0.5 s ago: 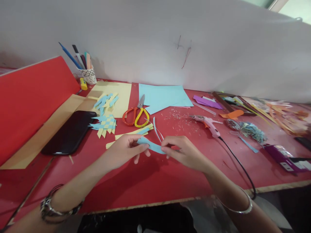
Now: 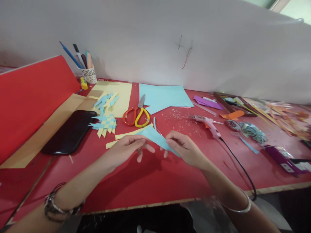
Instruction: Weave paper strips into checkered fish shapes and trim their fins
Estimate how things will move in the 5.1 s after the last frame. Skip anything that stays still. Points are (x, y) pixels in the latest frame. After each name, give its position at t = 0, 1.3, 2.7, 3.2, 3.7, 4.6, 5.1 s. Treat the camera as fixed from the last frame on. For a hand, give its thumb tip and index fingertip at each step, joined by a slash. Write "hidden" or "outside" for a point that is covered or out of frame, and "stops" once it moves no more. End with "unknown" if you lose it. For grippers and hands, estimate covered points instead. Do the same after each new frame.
folded light blue paper strip: (157, 138) (155, 145) (154, 149) (153, 148) (154, 148) (154, 143) (150, 137)
left hand: (148, 141)/(153, 147) (149, 140)/(149, 147) (151, 146)/(152, 143) (151, 145)/(153, 143) (150, 145)/(151, 153) (131, 136)/(131, 146) (124, 139)/(124, 148)
right hand: (166, 141)/(167, 148) (160, 147)/(163, 153) (156, 150)/(161, 156) (155, 152)/(154, 159) (156, 151)/(155, 160) (167, 148)/(166, 154) (176, 134)/(173, 144)

